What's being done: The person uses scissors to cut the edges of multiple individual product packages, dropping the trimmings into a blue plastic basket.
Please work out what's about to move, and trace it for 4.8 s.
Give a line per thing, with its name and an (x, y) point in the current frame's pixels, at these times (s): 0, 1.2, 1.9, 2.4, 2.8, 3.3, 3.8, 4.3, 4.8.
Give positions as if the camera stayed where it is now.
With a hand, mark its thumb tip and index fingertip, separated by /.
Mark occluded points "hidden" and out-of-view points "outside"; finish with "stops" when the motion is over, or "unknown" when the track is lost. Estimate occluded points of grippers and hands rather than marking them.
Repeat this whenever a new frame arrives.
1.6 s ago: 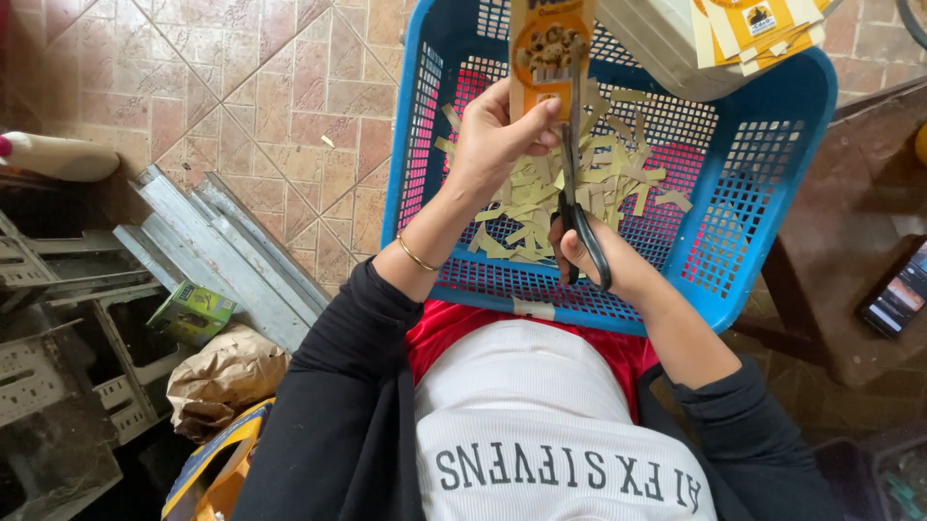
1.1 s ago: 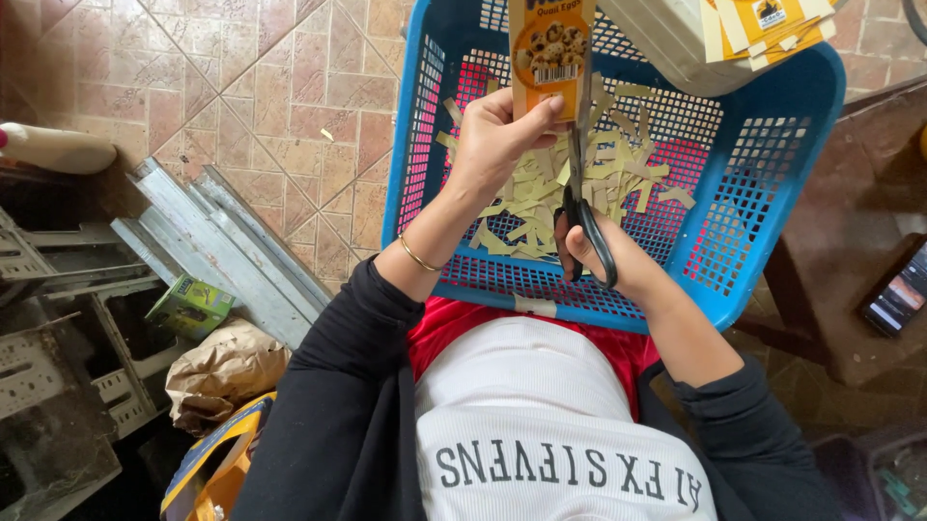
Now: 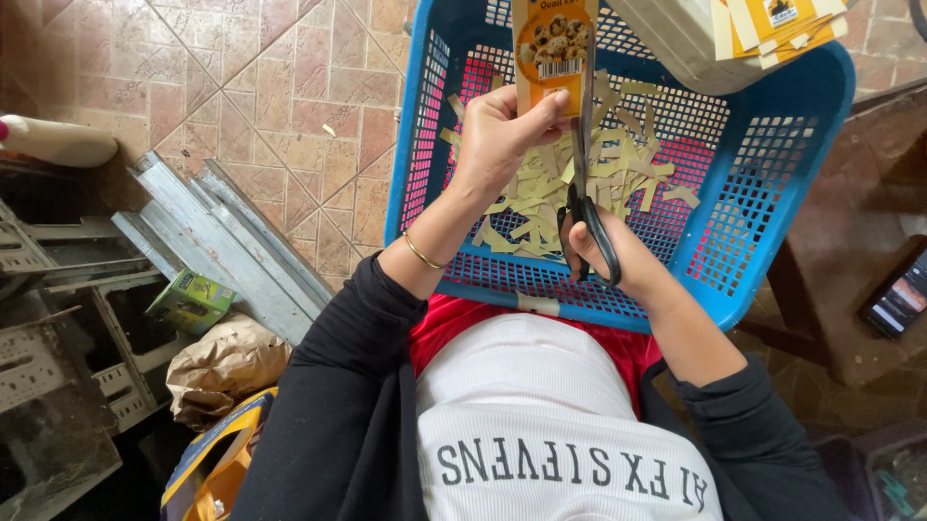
yellow quail egg package label: (555, 46) (553, 46) (550, 45) (550, 45) (551, 45) (568, 64) (569, 65) (569, 65) (543, 80)
left hand: (564, 97)/(566, 104) (564, 95)/(566, 106) (563, 96)/(567, 106) (563, 95)/(568, 103) (564, 98)/(570, 101) (580, 116)/(571, 132) (579, 118)/(580, 125) (579, 118)/(575, 126) (559, 93)/(561, 89)

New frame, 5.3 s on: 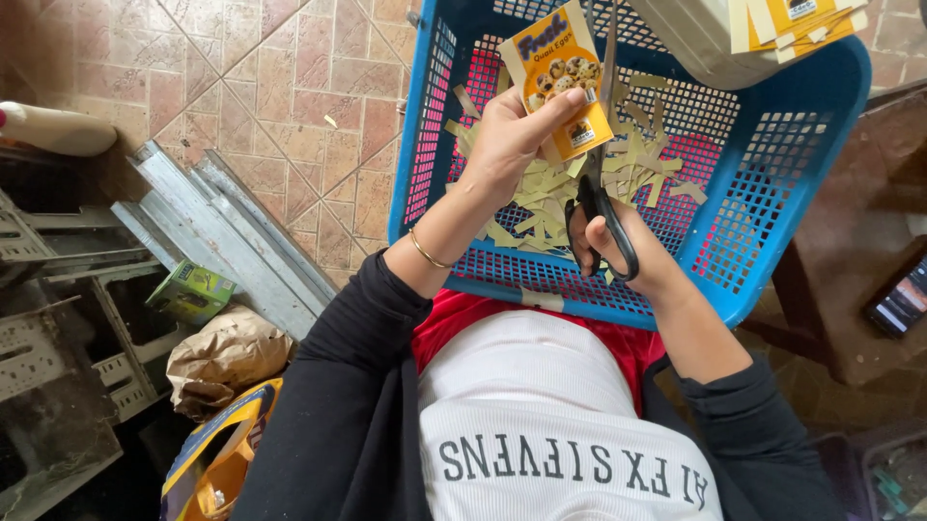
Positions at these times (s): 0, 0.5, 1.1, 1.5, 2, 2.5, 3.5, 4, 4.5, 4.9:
yellow quail egg package label: (561, 82) (562, 87) (565, 89) (565, 89) (563, 87) (561, 83) (556, 81) (539, 74) (536, 80) (545, 82)
left hand: (577, 97)/(578, 93) (584, 100)/(584, 114) (587, 101)/(587, 112) (588, 101)/(591, 119) (585, 99)/(571, 136) (579, 96)/(573, 124) (574, 97)/(575, 98) (557, 89)/(558, 75) (555, 86)/(553, 67) (562, 91)/(563, 81)
right hand: (592, 224)/(584, 251) (595, 222)/(585, 249) (595, 219)/(586, 248) (595, 217)/(587, 249) (588, 218)/(591, 251) (590, 219)/(593, 251) (585, 217)/(593, 248) (584, 214)/(591, 247) (579, 228)/(568, 233) (577, 229)/(564, 223)

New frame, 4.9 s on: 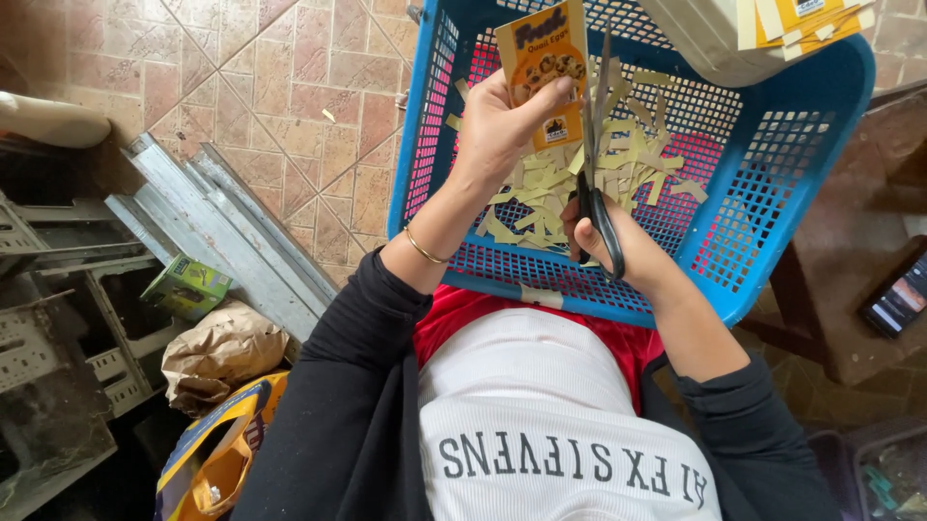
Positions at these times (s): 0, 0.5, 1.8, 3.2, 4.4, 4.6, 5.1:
yellow quail egg package label: (547, 77) (552, 91) (564, 94) (568, 97) (565, 95) (563, 95) (557, 95)
left hand: (565, 86)/(565, 75) (573, 98)/(571, 78) (582, 110)/(582, 116) (583, 108)/(585, 116) (581, 109)/(582, 121) (580, 110)/(580, 128) (572, 112)/(574, 119)
right hand: (578, 226)/(564, 220) (584, 222)/(566, 217) (588, 220)/(566, 224) (587, 212)/(577, 246) (588, 216)/(586, 249) stops

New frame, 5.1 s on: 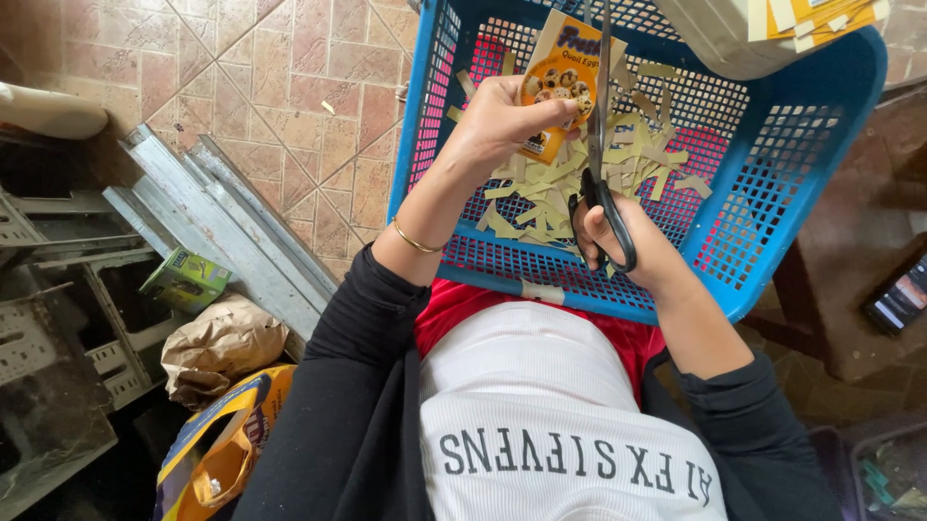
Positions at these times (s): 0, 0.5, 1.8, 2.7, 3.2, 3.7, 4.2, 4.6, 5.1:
yellow quail egg package label: (561, 88) (557, 89) (542, 93) (541, 101) (554, 102) (572, 111) (578, 113) (584, 119) (585, 119)
left hand: (576, 105)/(578, 112) (573, 106)/(574, 116) (555, 112)/(556, 126) (557, 126)/(553, 141) (569, 122)/(569, 134) (591, 128)/(588, 140) (595, 130)/(599, 141) (604, 132)/(611, 142) (605, 132)/(612, 142)
right hand: (587, 211)/(591, 243) (586, 211)/(592, 245) (581, 214)/(595, 245) (585, 217)/(593, 247) (589, 216)/(594, 252) (604, 212)/(591, 245) stops

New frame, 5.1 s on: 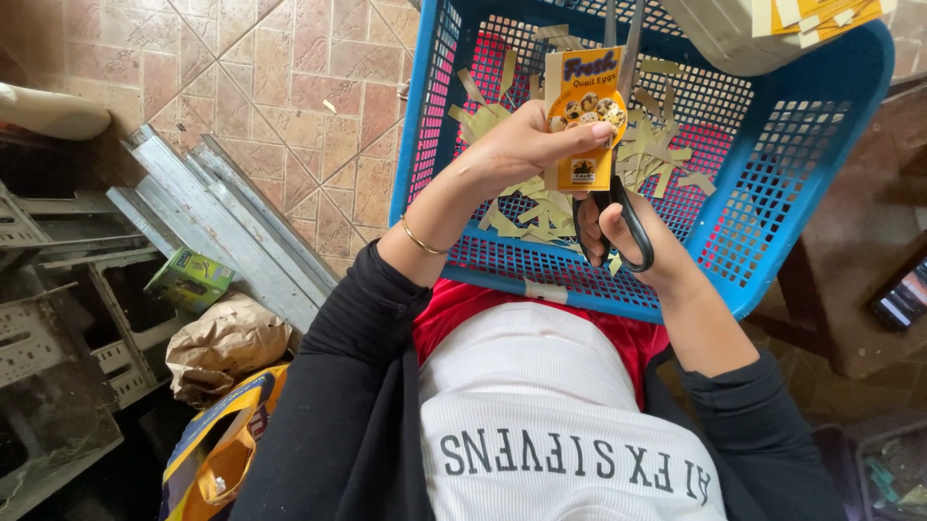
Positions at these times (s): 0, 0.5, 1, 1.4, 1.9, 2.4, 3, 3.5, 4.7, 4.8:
black-handled scissors: (613, 174) (616, 175) (615, 176) (614, 176) (604, 168) (592, 170) (589, 171) (593, 169) (581, 177) (580, 177)
yellow quail egg package label: (587, 117) (588, 118) (590, 119) (587, 121) (542, 74) (545, 59) (555, 38) (563, 29) (505, 13) (522, 11)
left hand: (608, 130)/(614, 140) (609, 132)/(612, 146) (611, 132)/(614, 149) (610, 133)/(610, 151) (568, 80)/(574, 77) (552, 54)/(570, 54) (546, 52)/(539, 64) (543, 64)/(544, 64) (527, 45)/(533, 42) (533, 46)/(538, 41)
right hand: (610, 213)/(588, 227) (607, 213)/(580, 216) (603, 210)/(588, 229) (598, 211)/(601, 241) (599, 213)/(593, 240) (589, 219)/(585, 246) (586, 217)/(583, 242) (588, 212)/(586, 240) (569, 221)/(580, 235) (569, 220)/(579, 234)

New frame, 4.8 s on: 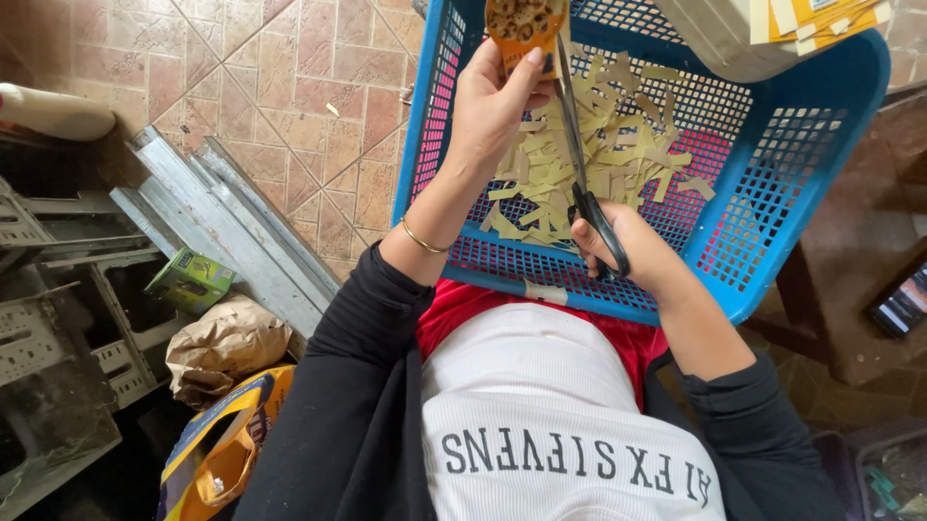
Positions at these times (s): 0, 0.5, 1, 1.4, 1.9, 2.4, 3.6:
yellow quail egg package label: (524, 19) (520, 17) (518, 20) (501, 17) (485, 16) (523, 16) (564, 25)
left hand: (535, 53)/(540, 47) (534, 52)/(540, 64) (531, 52)/(547, 60) (520, 43)/(533, 44) (508, 40)/(521, 38) (539, 54)/(549, 41) (569, 73)/(579, 64)
right hand: (569, 223)/(580, 238) (568, 222)/(580, 239) (567, 223)/(581, 242) (568, 224)/(581, 242) (574, 213)/(590, 244) (589, 227)/(576, 238) (589, 220)/(575, 235)

